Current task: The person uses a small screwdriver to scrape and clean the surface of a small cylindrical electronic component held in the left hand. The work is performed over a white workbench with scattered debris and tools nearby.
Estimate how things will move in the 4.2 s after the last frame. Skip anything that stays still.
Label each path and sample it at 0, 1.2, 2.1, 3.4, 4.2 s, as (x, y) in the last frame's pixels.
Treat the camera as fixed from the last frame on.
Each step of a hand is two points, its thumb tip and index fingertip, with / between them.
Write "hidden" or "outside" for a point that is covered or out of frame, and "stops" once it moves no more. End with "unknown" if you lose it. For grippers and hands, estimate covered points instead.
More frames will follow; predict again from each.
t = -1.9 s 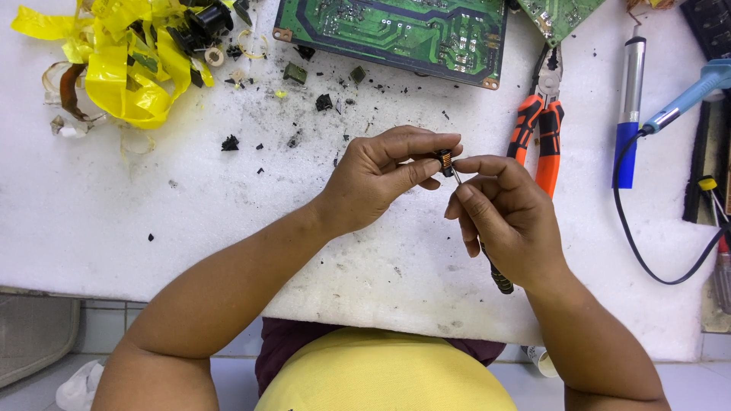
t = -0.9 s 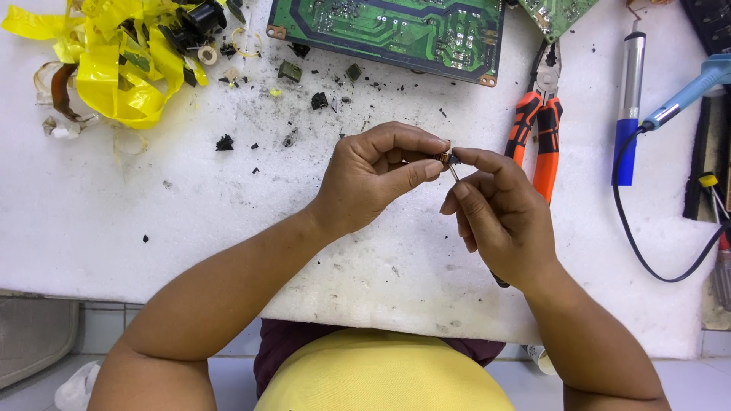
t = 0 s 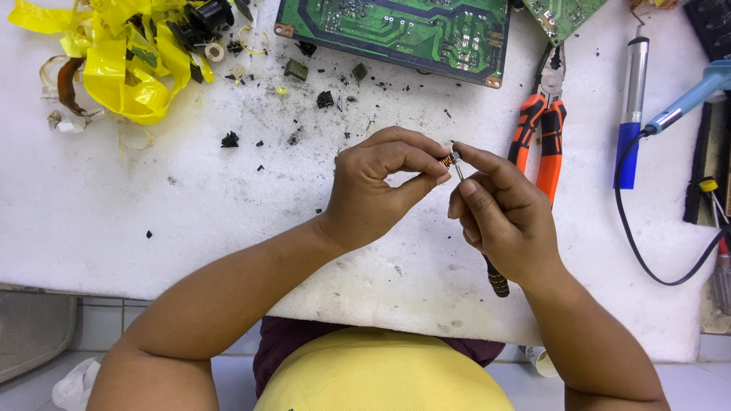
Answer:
left hand: (441, 171)/(441, 169) (443, 163)/(447, 142) (445, 176)/(438, 155) (445, 174)/(442, 144) (445, 170)/(451, 144)
right hand: (469, 185)/(458, 148) (465, 185)/(461, 146) (463, 177)/(451, 150) (461, 184)/(450, 161) (467, 184)/(455, 161)

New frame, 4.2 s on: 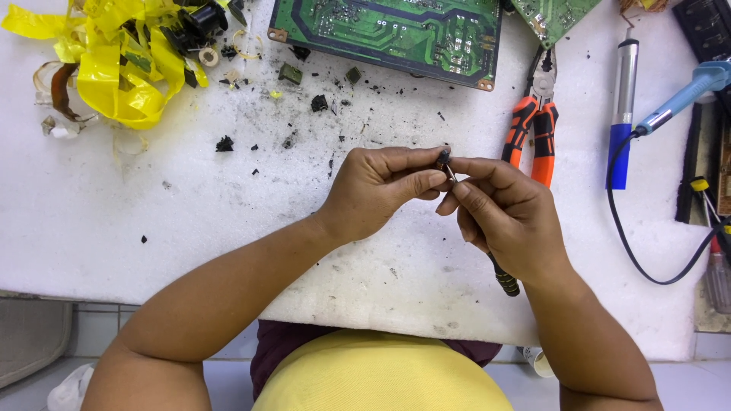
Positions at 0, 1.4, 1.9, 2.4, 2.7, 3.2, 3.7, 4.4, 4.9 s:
black and yellow screwdriver: (480, 232) (479, 235) (478, 233) (480, 235) (477, 235) (478, 231) (486, 224) (485, 224) (495, 224)
right hand: (462, 188)/(449, 164) (466, 180)/(451, 163) (460, 181)/(451, 163) (467, 177)/(450, 159) (462, 182)/(450, 161) (458, 188)/(453, 158) (469, 176)/(458, 157) (463, 187)/(452, 160) (476, 179)/(464, 154)

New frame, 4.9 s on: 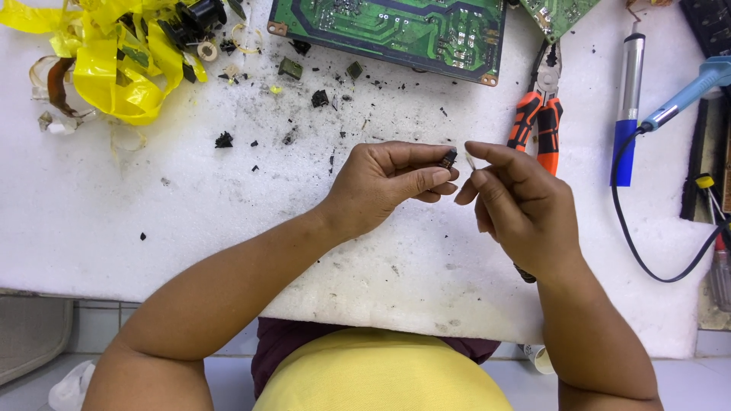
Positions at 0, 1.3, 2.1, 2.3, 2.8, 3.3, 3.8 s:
right hand: (480, 176)/(468, 150) (467, 184)/(458, 160) (472, 183)/(468, 154) (471, 184)/(467, 153) (476, 180)/(468, 148) (466, 188)/(464, 156) (464, 189)/(461, 158)

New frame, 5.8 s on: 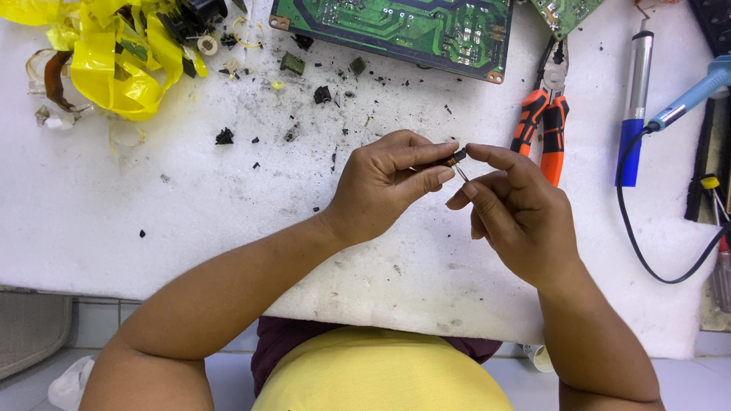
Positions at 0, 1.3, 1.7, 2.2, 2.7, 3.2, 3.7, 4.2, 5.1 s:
small copper coil inductor: (455, 158) (446, 160) (446, 159) (443, 158) (444, 158) (446, 149) (453, 151) (450, 150) (448, 143)
black and yellow screwdriver: (495, 224) (492, 223) (492, 223) (492, 223) (490, 226) (488, 224) (477, 222) stops
left hand: (448, 176)/(455, 144) (444, 165)/(455, 141) (444, 164)/(451, 143) (442, 164)/(450, 143) (442, 162)/(452, 143) (439, 158)/(447, 134) (442, 166)/(446, 145) (440, 165)/(440, 147) (436, 152)/(438, 140)
right hand: (470, 189)/(471, 152) (467, 190)/(459, 165) (467, 188)/(458, 163) (468, 185)/(453, 166) (464, 188)/(455, 166) (480, 171)/(474, 141) (466, 179)/(468, 148) (464, 181)/(465, 147) (463, 174)/(461, 135)

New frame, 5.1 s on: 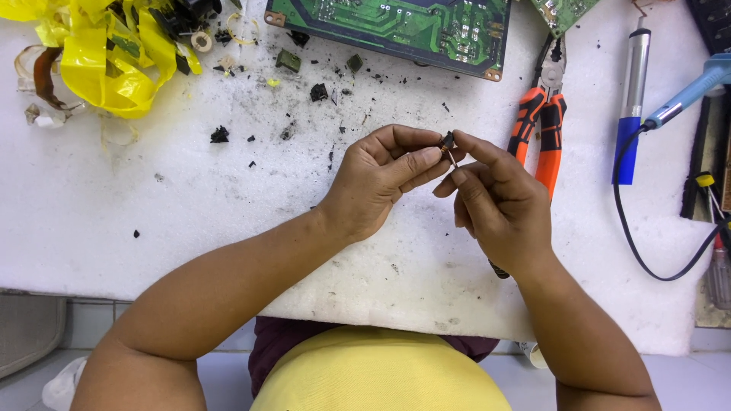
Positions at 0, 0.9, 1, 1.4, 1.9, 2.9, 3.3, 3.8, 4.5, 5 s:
small copper coil inductor: (447, 143) (442, 147) (444, 147) (446, 157) (445, 159) (394, 85) (406, 111) (428, 132) (443, 138) (434, 128)
black and yellow screwdriver: (475, 217) (475, 222) (477, 223) (480, 227) (487, 231) (470, 174) (435, 185) stops
left hand: (434, 151)/(436, 139) (444, 161)/(447, 132) (444, 163)/(448, 133) (446, 172)/(448, 141) (447, 176)/(450, 144) (400, 101)/(387, 57) (408, 114)/(410, 95) (425, 137)/(426, 119) (430, 147)/(437, 121) (430, 145)/(434, 114)
right hand: (461, 174)/(460, 134) (460, 180)/(455, 149) (463, 180)/(457, 148) (461, 186)/(456, 156) (466, 188)/(454, 161) (461, 138)/(475, 81) (444, 124)/(443, 85) (435, 143)/(436, 117) (446, 151)/(455, 125) (428, 167)/(450, 126)

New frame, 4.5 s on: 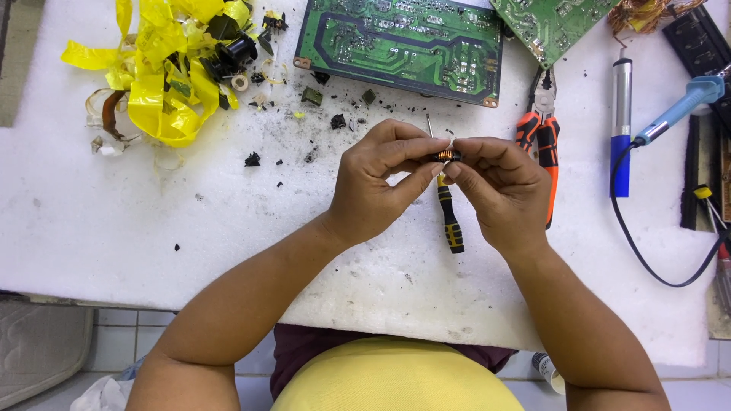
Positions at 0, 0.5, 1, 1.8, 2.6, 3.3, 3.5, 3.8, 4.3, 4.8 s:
small copper coil inductor: (448, 155) (440, 146) (438, 139) (437, 138) (438, 137) (438, 142) (437, 142) (436, 140) (436, 136) (433, 143)
black and yellow screwdriver: (444, 194) (448, 198) (507, 176) (473, 214) (468, 214) (466, 213) (466, 213) (463, 213) (461, 211) (470, 213)
left hand: (436, 163)/(441, 140) (436, 161)/(439, 134) (429, 154)/(433, 129) (426, 147)/(434, 125) (426, 148)/(429, 121) (427, 150)/(434, 126) (427, 150)/(433, 126) (424, 143)/(430, 123) (427, 146)/(428, 115) (426, 158)/(438, 121)
right hand: (452, 167)/(459, 145) (436, 183)/(454, 147) (505, 143)/(474, 153) (461, 185)/(449, 139) (455, 188)/(450, 139) (453, 188)/(452, 134) (453, 187)/(450, 135) (450, 185)/(446, 136) (450, 184)/(449, 134) (451, 189)/(440, 148)

